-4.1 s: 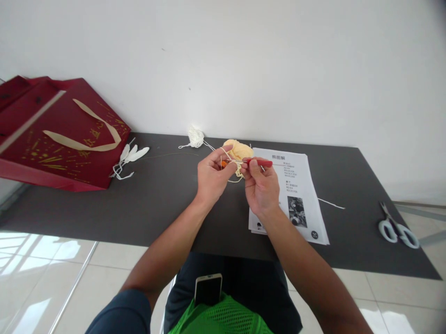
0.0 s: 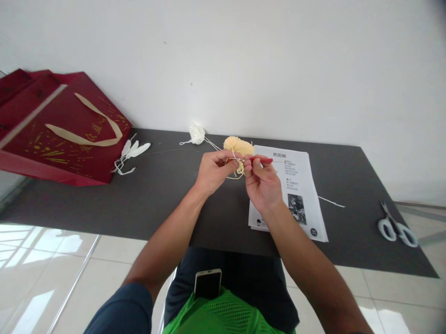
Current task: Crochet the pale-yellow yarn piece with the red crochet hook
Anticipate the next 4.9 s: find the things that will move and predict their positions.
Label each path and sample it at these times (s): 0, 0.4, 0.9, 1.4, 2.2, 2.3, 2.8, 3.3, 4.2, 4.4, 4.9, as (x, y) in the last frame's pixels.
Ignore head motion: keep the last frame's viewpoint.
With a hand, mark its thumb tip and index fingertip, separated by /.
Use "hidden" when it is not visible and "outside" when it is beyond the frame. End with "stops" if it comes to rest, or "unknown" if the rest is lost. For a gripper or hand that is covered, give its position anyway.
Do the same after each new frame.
red crochet hook: (261, 161) (257, 159) (261, 162) (267, 158) (276, 161) (275, 162) (275, 163) (283, 162) (282, 161) (282, 161) (287, 167)
pale-yellow crochet piece: (238, 164) (239, 161) (243, 163) (247, 162) (256, 163) (255, 163) (256, 164) (250, 161) stops
left hand: (242, 164)/(243, 158) (240, 162)/(240, 152) (243, 163)/(242, 150) (250, 162)/(245, 148) (261, 166)/(256, 149) (259, 165)/(255, 149) (259, 166)/(255, 150) (249, 160)/(246, 147) (252, 161)/(248, 149) (251, 162)/(248, 150) (248, 161)/(245, 150)
right hand: (255, 158)/(255, 158) (251, 158)/(251, 157) (251, 159)/(255, 160) (256, 156)/(260, 157) (262, 160)/(269, 159) (261, 162)/(268, 160) (263, 163)/(269, 161) (271, 160)/(277, 159) (270, 159)/(277, 158) (271, 159)/(278, 158) (269, 165)/(280, 163)

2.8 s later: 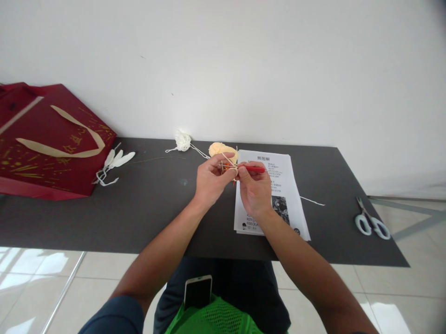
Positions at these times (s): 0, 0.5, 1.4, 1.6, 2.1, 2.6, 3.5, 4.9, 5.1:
red crochet hook: (252, 168) (259, 167) (259, 166) (258, 166) (262, 171) (261, 171) (248, 178) (259, 165) (255, 166)
pale-yellow crochet piece: (236, 170) (230, 167) (231, 167) (230, 167) (229, 168) (229, 167) (227, 164) (228, 171) (229, 170)
left hand: (238, 171)/(234, 156) (229, 166)/(225, 153) (231, 167)/(227, 155) (230, 167)/(227, 156) (228, 167)/(224, 156) (228, 166)/(224, 158) (228, 165)/(225, 153) (230, 173)/(231, 160) (231, 169)/(228, 165)
right hand: (241, 168)/(248, 166) (247, 165)/(254, 163) (247, 164)/(254, 162) (248, 164)/(255, 163) (246, 170)/(256, 167) (245, 170)/(255, 167) (234, 175)/(236, 171) (249, 165)/(255, 164) (247, 165)/(250, 164)

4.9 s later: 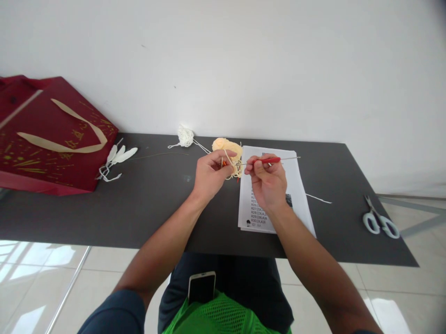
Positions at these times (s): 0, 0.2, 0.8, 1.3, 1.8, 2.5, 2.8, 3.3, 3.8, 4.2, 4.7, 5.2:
red crochet hook: (266, 161) (262, 161) (259, 162) (258, 168) (246, 183) (260, 163) (265, 163) (267, 164) (265, 164) (264, 165) (259, 163) (254, 163)
left hand: (235, 168)/(236, 155) (236, 165)/(233, 161) (235, 164)/(231, 142) (233, 162)/(231, 144) (234, 157)/(230, 146) (236, 162)/(232, 147) (236, 165)/(233, 149) (232, 167)/(235, 152) (229, 173)/(236, 165) (227, 176)/(232, 172) (233, 171)/(235, 167) (237, 167)/(239, 163)
right hand: (256, 160)/(261, 160) (253, 160)/(257, 159) (251, 161)/(255, 159) (251, 164)/(248, 162) (238, 179)/(234, 169) (255, 161)/(257, 161) (258, 160)/(261, 162) (258, 161)/(261, 162) (258, 164)/(261, 164) (258, 166)/(261, 166) (257, 160)/(258, 163) (252, 158)/(252, 162)

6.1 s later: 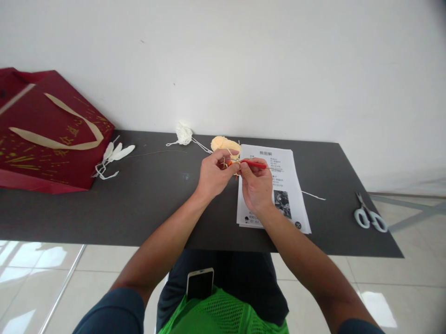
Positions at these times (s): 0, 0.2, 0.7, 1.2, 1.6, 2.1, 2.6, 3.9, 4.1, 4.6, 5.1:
red crochet hook: (254, 164) (253, 163) (254, 166) (253, 165) (252, 164) (253, 167) (254, 162) (262, 171) (258, 178) (250, 178) (263, 166)
left hand: (239, 165)/(239, 153) (242, 167)/(239, 152) (240, 160)/(239, 152) (235, 161)/(236, 149) (236, 163)/(236, 149) (235, 163)/(233, 149) (236, 163)/(233, 148) (232, 161)/(228, 148) (231, 160)/(224, 148) (232, 159)/(228, 146) (234, 163)/(229, 145)
right hand: (242, 163)/(250, 162) (243, 163)/(250, 161) (241, 165)/(251, 163) (242, 163)/(249, 162) (243, 162)/(246, 163) (247, 161)/(248, 161) (246, 162)/(250, 159) (249, 168)/(254, 167) (244, 172)/(246, 170) (237, 173)/(237, 170) (248, 165)/(255, 163)

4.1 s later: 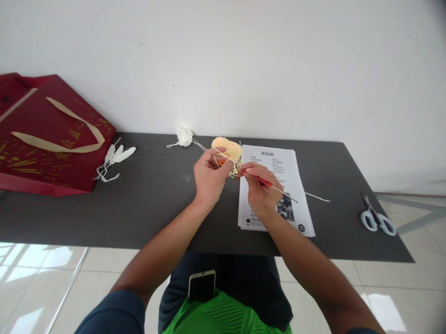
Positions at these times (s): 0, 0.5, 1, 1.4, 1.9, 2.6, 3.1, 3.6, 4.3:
red crochet hook: (259, 180) (251, 181) (265, 168) (270, 164) (264, 161) (260, 162) (250, 183) (263, 162) (270, 163)
left hand: (232, 162)/(225, 150) (232, 161)/(228, 147) (235, 165)/(230, 147) (235, 167)/(233, 146) (238, 167)/(237, 156) (235, 163)/(230, 140) (236, 158)/(230, 143) (237, 163)/(232, 146) (236, 167)/(237, 150)
right hand: (245, 174)/(247, 173) (238, 175)/(238, 172) (249, 167)/(256, 165) (257, 163)/(262, 164) (256, 160)/(259, 159) (251, 161)/(253, 159) (239, 177)/(238, 169) (252, 161)/(256, 159) (257, 164)/(263, 163)

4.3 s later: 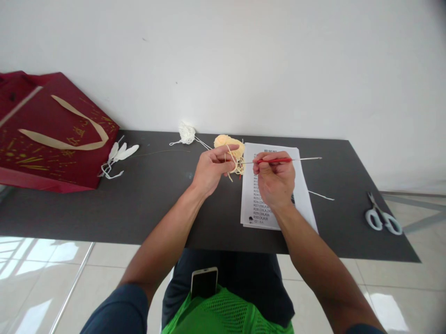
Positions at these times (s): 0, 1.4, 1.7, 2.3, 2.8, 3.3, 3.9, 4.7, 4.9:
red crochet hook: (274, 161) (263, 160) (258, 160) (260, 164) stops
left hand: (239, 165)/(240, 147) (243, 163)/(243, 159) (241, 161)/(236, 138) (243, 163)/(239, 146) (235, 154)/(241, 151) (241, 164)/(242, 153) stops
right hand: (260, 161)/(266, 161) (255, 159)/(257, 158) (251, 160)/(253, 158) (246, 164)/(254, 162) (248, 163)/(256, 161) (245, 165)/(254, 162) stops

